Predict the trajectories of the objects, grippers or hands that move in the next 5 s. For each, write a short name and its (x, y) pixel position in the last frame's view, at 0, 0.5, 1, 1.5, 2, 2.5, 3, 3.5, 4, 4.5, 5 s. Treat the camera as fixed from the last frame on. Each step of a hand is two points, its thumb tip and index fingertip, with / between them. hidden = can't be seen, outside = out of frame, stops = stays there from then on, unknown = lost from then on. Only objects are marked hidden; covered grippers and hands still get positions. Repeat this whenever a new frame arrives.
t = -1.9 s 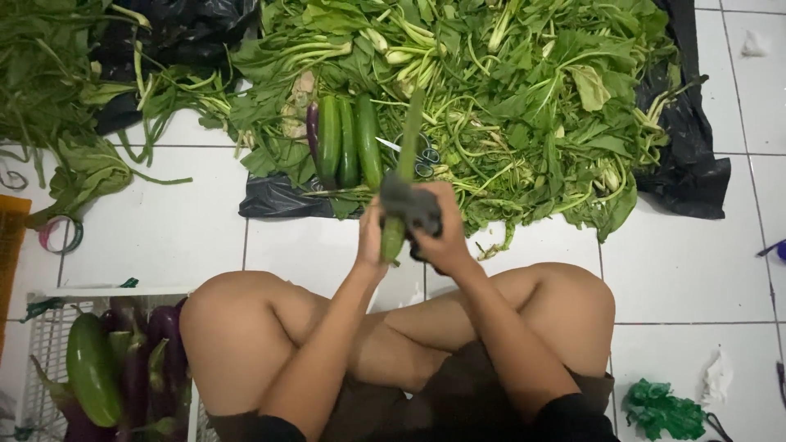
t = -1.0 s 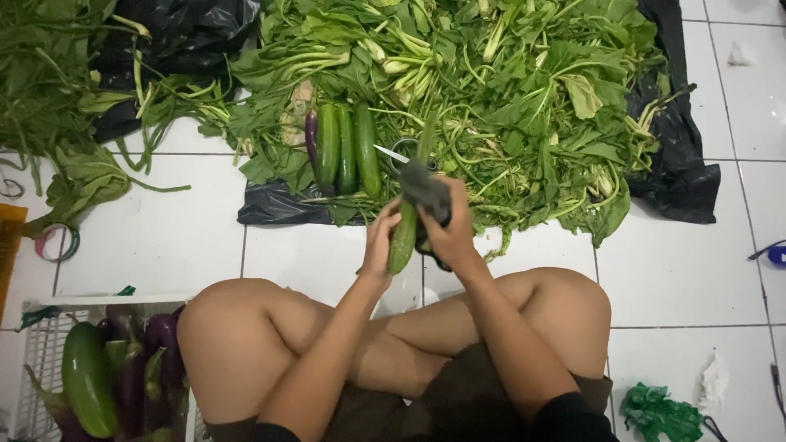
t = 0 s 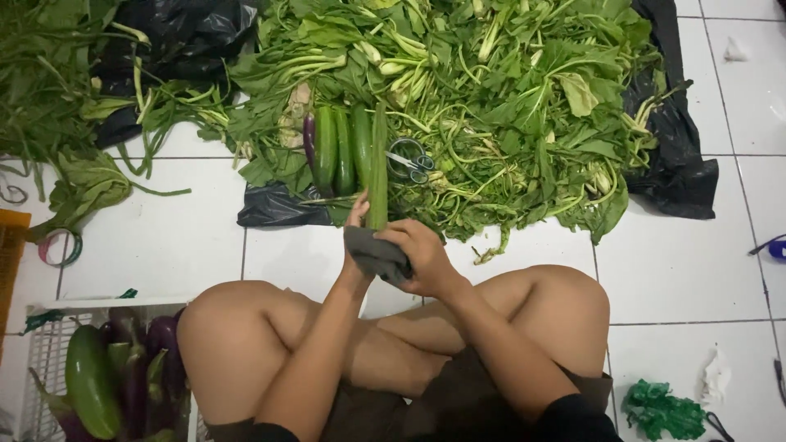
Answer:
long green ridged gourd: (378, 187) (397, 186) (409, 191) (386, 184) (376, 188) (395, 187) (404, 191) (386, 183) (379, 188) (408, 190) (401, 188)
dark gray cloth: (378, 254) (402, 222) (420, 198) (389, 233) (380, 250) (400, 219) (413, 204) (389, 233) (381, 246) (412, 209) (402, 220)
left hand: (365, 203)/(368, 186) (371, 211)/(379, 198) (389, 216)/(395, 199) (368, 205)/(377, 195) (361, 202)/(367, 188) (374, 215)/(381, 202) (384, 217)/(389, 203) (365, 206)/(371, 193) (365, 211)/(368, 197) (386, 217)/(388, 204) (375, 217)/(385, 202)
right hand: (377, 269)/(376, 233) (393, 241)/(400, 204) (417, 208)/(423, 185) (386, 253)/(392, 214) (376, 268)/(377, 231) (391, 238)/(402, 203) (409, 213)/(417, 188) (387, 255)/(389, 214) (381, 266)/(380, 226) (407, 224)/(416, 191) (396, 238)/(403, 200)

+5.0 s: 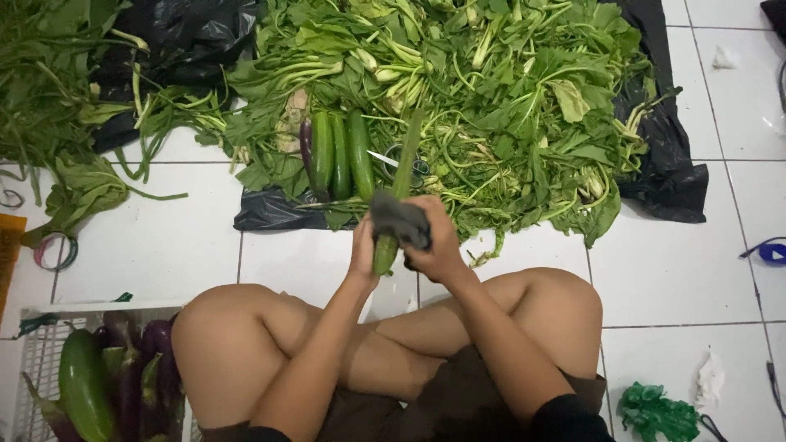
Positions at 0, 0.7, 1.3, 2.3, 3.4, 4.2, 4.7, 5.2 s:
dark gray cloth: (400, 221) (403, 218) (395, 229) (412, 207) (394, 229) (416, 206) (386, 243) (406, 215)
right hand: (395, 240)/(402, 202) (400, 232)/(407, 201) (390, 245)/(396, 213) (408, 216)/(415, 192) (389, 248)/(395, 211) (407, 219)/(421, 191) (382, 263)/(385, 224) (400, 232)/(410, 199)

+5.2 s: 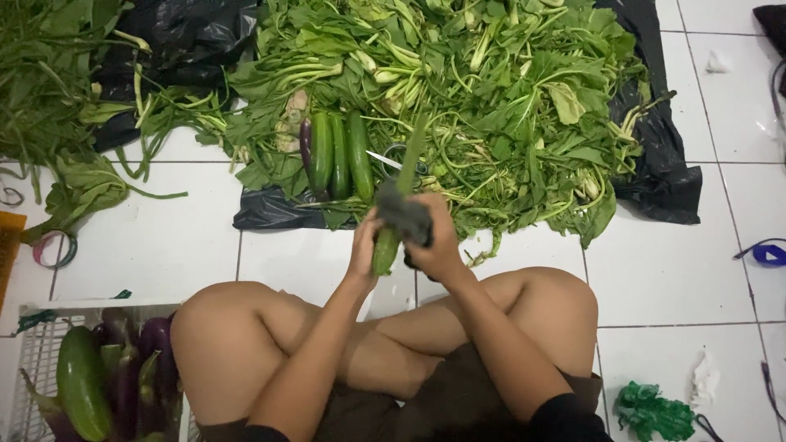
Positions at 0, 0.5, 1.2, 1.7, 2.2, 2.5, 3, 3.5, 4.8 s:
dark gray cloth: (404, 216) (417, 205) (406, 213) (382, 252) (396, 233) (394, 234) (394, 239) (412, 213) (417, 203)
left hand: (378, 221)/(382, 205) (391, 219)/(392, 203) (382, 221)/(389, 208) (371, 207)/(377, 194) (372, 221)/(382, 211) (373, 216)/(381, 206) (370, 211)/(382, 198) (383, 221)/(392, 208) (389, 217)/(396, 205)
right hand: (398, 232)/(408, 200) (408, 219)/(418, 190) (400, 229)/(410, 196) (380, 265)/(381, 232) (388, 246)/(396, 215) (390, 247)/(394, 215) (392, 255)/(395, 220) (404, 228)/(418, 199) (410, 219)/(422, 190)

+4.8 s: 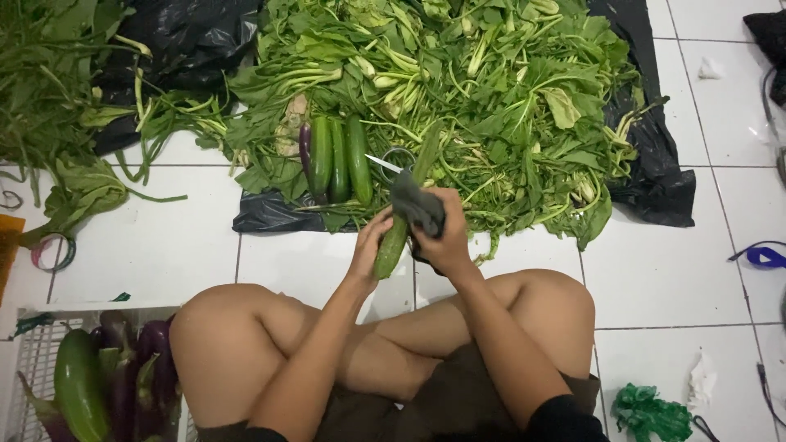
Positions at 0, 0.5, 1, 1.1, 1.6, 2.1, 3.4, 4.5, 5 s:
long green ridged gourd: (409, 198) (399, 194) (378, 192) (381, 189) (386, 193) (405, 198) (401, 199) (389, 193) (378, 191)
dark gray cloth: (418, 205) (401, 224) (374, 259) (380, 251) (387, 242) (408, 215) (409, 209) (392, 231) (376, 255)
left hand: (389, 219)/(396, 206) (374, 222)/(384, 211) (362, 205)/(365, 191) (368, 207)/(366, 193) (366, 213)/(372, 199) (382, 222)/(387, 204) (380, 221)/(387, 207) (364, 214)/(374, 201) (363, 212)/(367, 195)
right hand: (410, 220)/(422, 192) (400, 250)/(403, 209) (372, 272)/(373, 239) (376, 268)/(381, 232) (382, 266)/(388, 223) (400, 228)/(412, 199) (405, 221)/(414, 196) (391, 247)/(392, 214) (375, 267)/(376, 235)

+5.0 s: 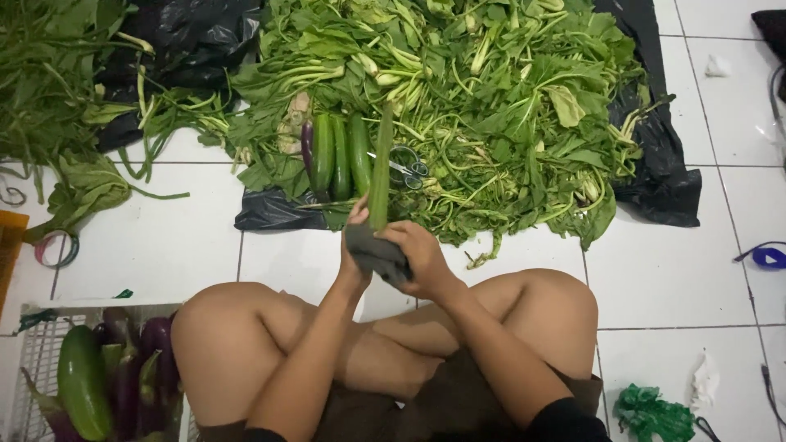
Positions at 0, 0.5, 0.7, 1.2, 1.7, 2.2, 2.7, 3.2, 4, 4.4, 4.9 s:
long green ridged gourd: (379, 189) (404, 197) (383, 188) (408, 198) (400, 194) (382, 189) (411, 199) (396, 190) (400, 193) (391, 192) (407, 198)
dark gray cloth: (377, 253) (414, 202) (382, 246) (418, 197) (407, 211) (381, 249) (422, 198) (397, 223) (408, 212) (390, 238) (419, 199)
left hand: (364, 210)/(368, 193) (385, 217)/(388, 201) (366, 208)/(366, 192) (391, 219)/(394, 203) (383, 217)/(385, 202) (369, 206)/(371, 189) (393, 223)/(397, 204) (370, 213)/(379, 201) (379, 219)/(383, 203) (369, 212)/(378, 197) (387, 221)/(392, 204)
right hand: (376, 265)/(377, 234) (405, 211)/(417, 191) (380, 266)/(384, 228) (409, 206)/(421, 185) (399, 224)/(409, 194) (380, 265)/(382, 231) (411, 204)/(425, 186) (393, 243)/(400, 207) (402, 228)/(412, 197) (385, 261)/(393, 219) (410, 207)/(421, 185)

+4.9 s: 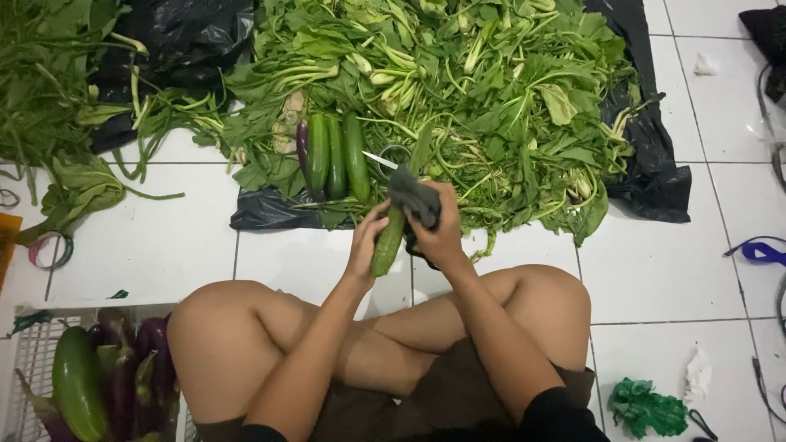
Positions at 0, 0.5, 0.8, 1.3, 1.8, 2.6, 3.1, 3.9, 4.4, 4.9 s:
long green ridged gourd: (404, 198) (388, 190) (405, 196) (398, 194) (384, 190) (386, 190) (401, 198) (385, 192) (403, 197) (407, 200)
dark gray cloth: (415, 199) (387, 233) (415, 203) (401, 220) (381, 247) (384, 241) (407, 214) (383, 243) (409, 215) (418, 203)
left hand: (384, 221)/(389, 204) (365, 211)/(376, 196) (383, 222)/(388, 205) (376, 220)/(382, 201) (367, 209)/(370, 192) (371, 208)/(373, 194) (380, 222)/(385, 206) (367, 213)/(373, 196) (381, 222)/(386, 207) (388, 224)/(393, 206)
right hand: (406, 207)/(418, 185) (381, 252)/(389, 215) (409, 214)/(420, 191) (396, 236)/(404, 202) (377, 261)/(380, 226) (382, 258)/(385, 222) (393, 233)/(412, 197) (382, 260)/(385, 225) (401, 235)/(412, 202) (409, 217)/(423, 190)

